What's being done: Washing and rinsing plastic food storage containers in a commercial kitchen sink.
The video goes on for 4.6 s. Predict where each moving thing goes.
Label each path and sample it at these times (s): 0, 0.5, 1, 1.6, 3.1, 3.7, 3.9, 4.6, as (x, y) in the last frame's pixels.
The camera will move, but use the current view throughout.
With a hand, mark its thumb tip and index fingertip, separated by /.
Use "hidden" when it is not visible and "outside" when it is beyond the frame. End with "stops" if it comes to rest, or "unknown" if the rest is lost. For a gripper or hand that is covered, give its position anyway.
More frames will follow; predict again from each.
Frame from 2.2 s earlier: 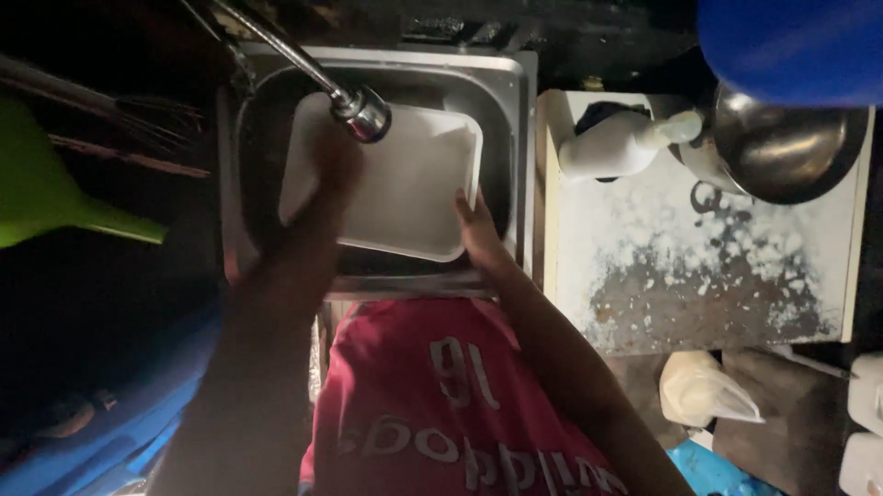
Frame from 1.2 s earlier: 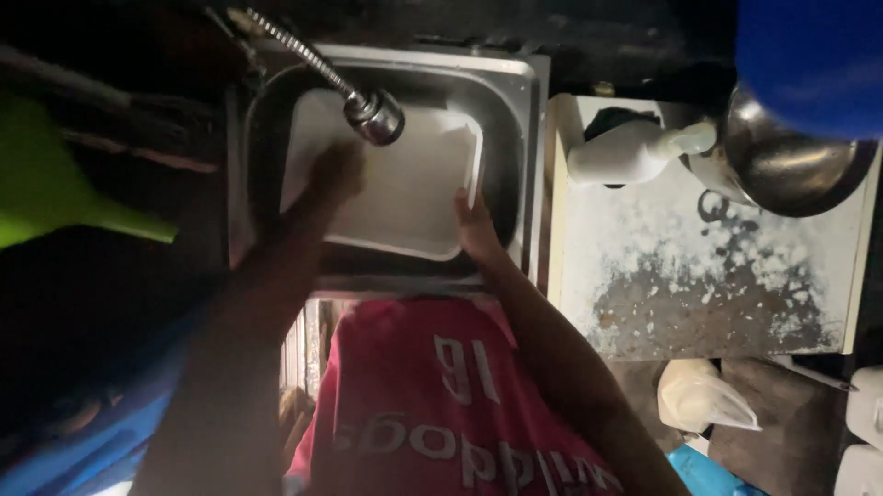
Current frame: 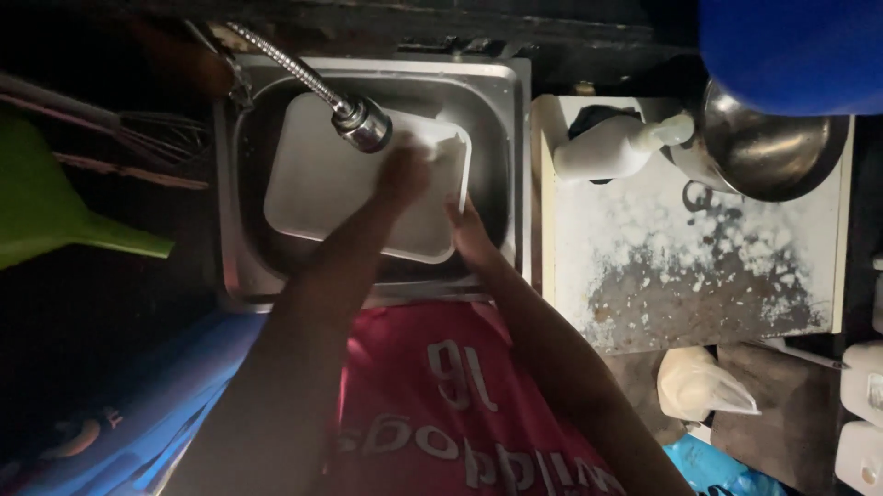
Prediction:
white rectangular plastic container: (364, 179) (389, 174) (396, 157) (388, 167) (463, 119) (444, 140) (426, 128) (425, 140)
yellow sponge: hidden (359, 214) hidden hidden (451, 241) (395, 196) hidden hidden
left hand: (412, 156)/(413, 161) (374, 223)/(360, 228) (455, 231)/(460, 239) (414, 228)/(405, 225) (442, 256)/(438, 239) (407, 208)/(405, 185) (431, 233)/(426, 225) (427, 259)/(430, 245)
right hand: (441, 191)/(443, 183) (460, 187)/(464, 180) (476, 170)/(466, 162) (463, 173)/(479, 149) (461, 205)/(466, 198) (484, 185)/(492, 178) (470, 192)/(500, 171) (456, 234)/(454, 201)

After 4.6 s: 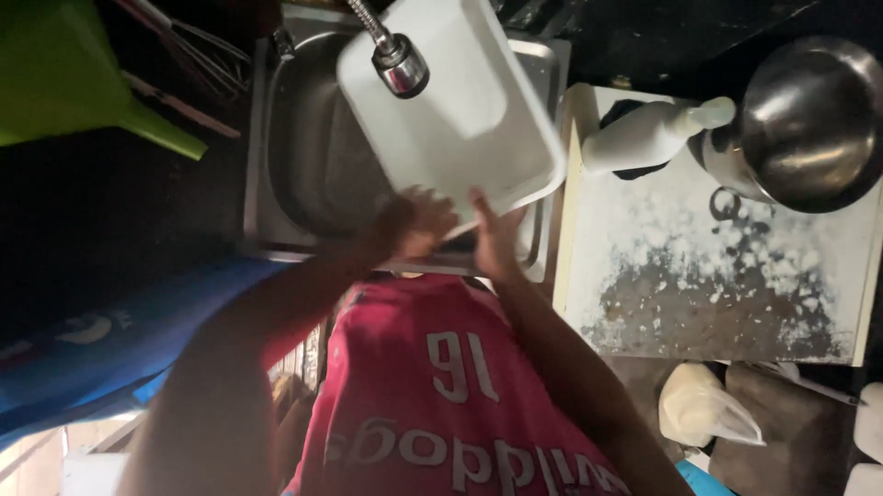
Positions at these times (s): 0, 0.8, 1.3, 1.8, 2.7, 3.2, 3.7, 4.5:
white rectangular plastic container: (453, 117) (465, 129) (462, 136) (497, 103) (470, 113) (456, 118) (475, 136) (429, 140)
yellow sponge: hidden (427, 172) (413, 168) hidden hidden hidden (476, 235) (427, 86)
left hand: (441, 237)/(445, 224) (427, 181)/(424, 175) (408, 162)/(399, 137) (418, 177)/(427, 181) (452, 197)/(453, 178) (391, 212)/(402, 194) (427, 204)/(437, 209) (409, 99)/(412, 99)
right hand: (472, 214)/(474, 180) (521, 188)/(540, 182) (550, 148)/(576, 139) (478, 181)/(489, 166) (510, 165)/(519, 166) (516, 148)/(529, 156) (538, 182)/(565, 201) (503, 179)/(490, 168)

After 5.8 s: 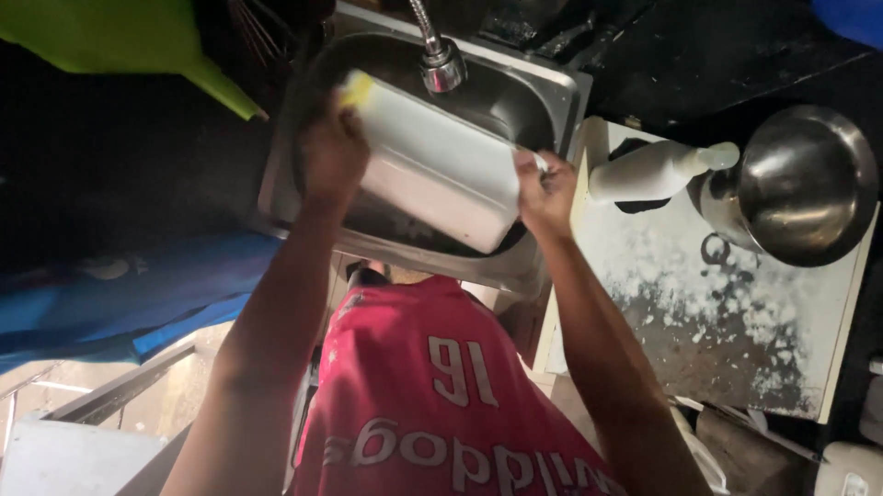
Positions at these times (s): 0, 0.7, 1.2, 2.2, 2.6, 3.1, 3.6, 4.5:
white rectangular plastic container: (441, 165) (412, 170) (455, 157) (442, 170) (458, 179) (445, 175) (444, 183) (443, 151)
yellow sponge: (356, 91) (520, 165) (473, 239) hidden hidden hidden hidden hidden
left hand: (355, 117)/(344, 103) (483, 158)/(495, 146) (456, 267)/(472, 260) (359, 116)/(362, 136) (408, 101)/(400, 98) (496, 166)/(476, 167) (370, 102)/(369, 107) (367, 143)/(358, 140)
right hand: (523, 158)/(528, 193) (541, 128)/(531, 147) (557, 152)/(547, 154) (531, 174)/(523, 168) (552, 132)/(540, 137) (529, 151)/(523, 151) (536, 127)/(528, 135) (541, 138)/(538, 141)

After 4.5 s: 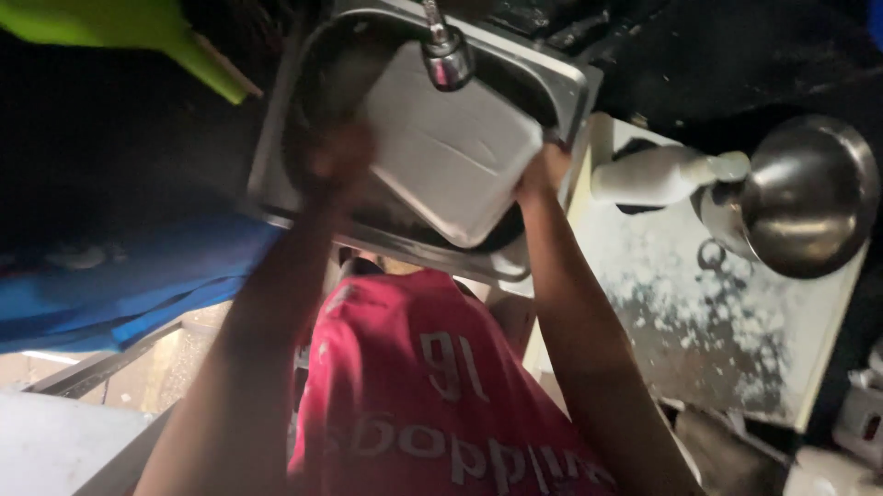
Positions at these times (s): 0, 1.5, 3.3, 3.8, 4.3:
white rectangular plastic container: (448, 145) (465, 151) (456, 152) stops
yellow sponge: hidden (384, 148) (361, 74) (436, 160) (500, 116)
left hand: (371, 130)/(362, 127) (392, 165)/(386, 147) (313, 34)/(356, 65) (414, 116)/(427, 133) (519, 111)/(505, 115)
right hand: (550, 138)/(546, 141) (557, 181)/(544, 173) (498, 117)/(494, 116) (496, 108)/(482, 109) (548, 180)/(536, 186)

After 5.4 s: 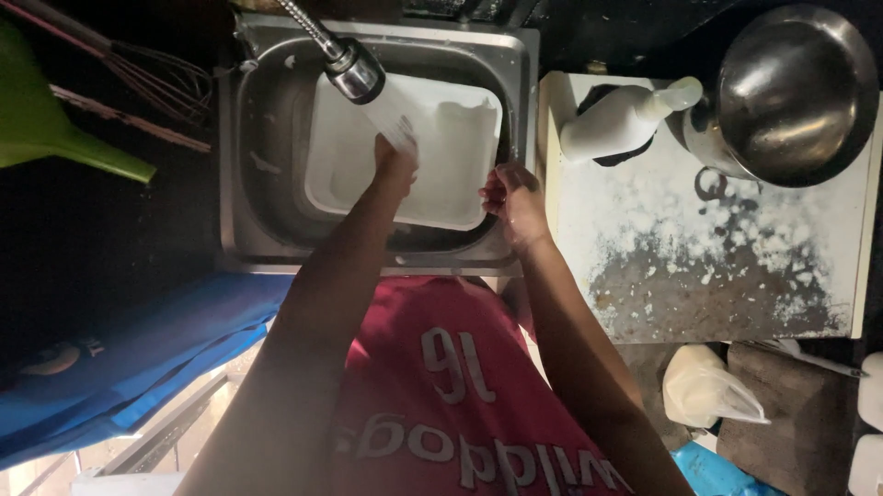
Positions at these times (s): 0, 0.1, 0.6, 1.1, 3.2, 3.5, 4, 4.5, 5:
yellow sponge: hidden hidden (410, 128) (402, 132) hidden (407, 149) (395, 110) (323, 90) (182, 50)
left hand: (382, 162)/(383, 154) (368, 138)/(374, 125) (372, 113)/(413, 102) (353, 111)/(404, 102) (393, 139)/(407, 125) (435, 159)/(404, 155) (353, 100)/(401, 80) (404, 135)/(411, 111) (254, 147)/(158, 104)
right hand: (500, 169)/(490, 175) (500, 169)/(492, 177) (498, 168)/(489, 176) (498, 168)/(489, 176) (498, 169)/(491, 178) (496, 169)/(488, 180) (496, 169)/(492, 176) (494, 172)/(486, 180) (472, 228)/(461, 207)

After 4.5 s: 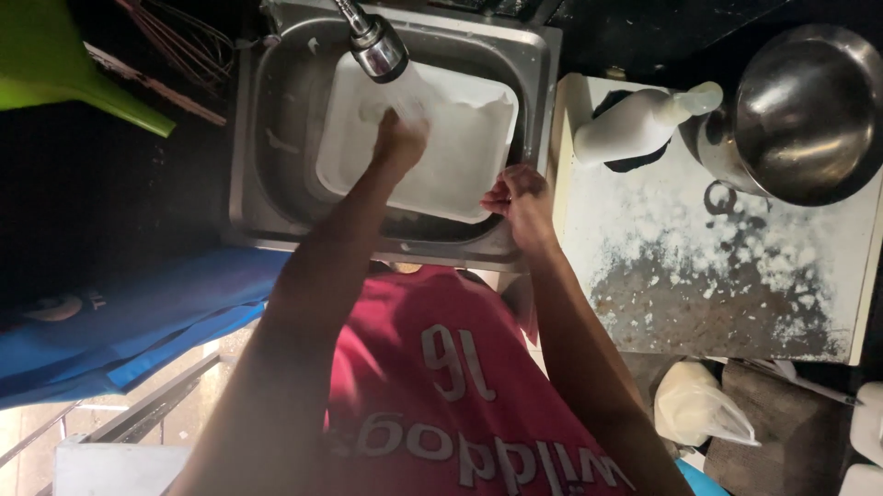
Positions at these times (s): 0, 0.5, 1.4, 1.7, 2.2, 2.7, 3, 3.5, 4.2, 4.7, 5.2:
white rectangular plastic container: (418, 141) (414, 149) (427, 149) (402, 138) (386, 129) (379, 142) (394, 143) (415, 115) (406, 79) (440, 132) (403, 161)
yellow sponge: (349, 71) (220, 13) hidden hidden hidden hidden hidden hidden hidden hidden hidden
chrome flexible faucet spray head: (378, 50) (378, 50) (378, 50) (379, 51) (399, 54) (387, 72) (354, 90) (361, 80) (360, 75) (345, 80) (357, 53)
left hand: (420, 128)/(429, 105) (280, 117)/(192, 64) (310, 44)/(262, 24) (402, 59)/(368, 55) (426, 50)/(402, 24) (407, 80)/(390, 58) (383, 108)/(373, 82) (370, 87)/(367, 71) (374, 86)/(368, 63) (361, 98)/(366, 78) (368, 55)/(365, 18)
right hand: (507, 171)/(499, 178) (480, 225)/(471, 203) (483, 201)/(474, 198) (456, 216)/(462, 140) (488, 105)/(489, 71) (444, 140)/(431, 140) (467, 134)/(469, 148) (491, 107)/(520, 60) (459, 170)/(570, 68) (526, 126)/(560, 100) (494, 144)/(515, 154)

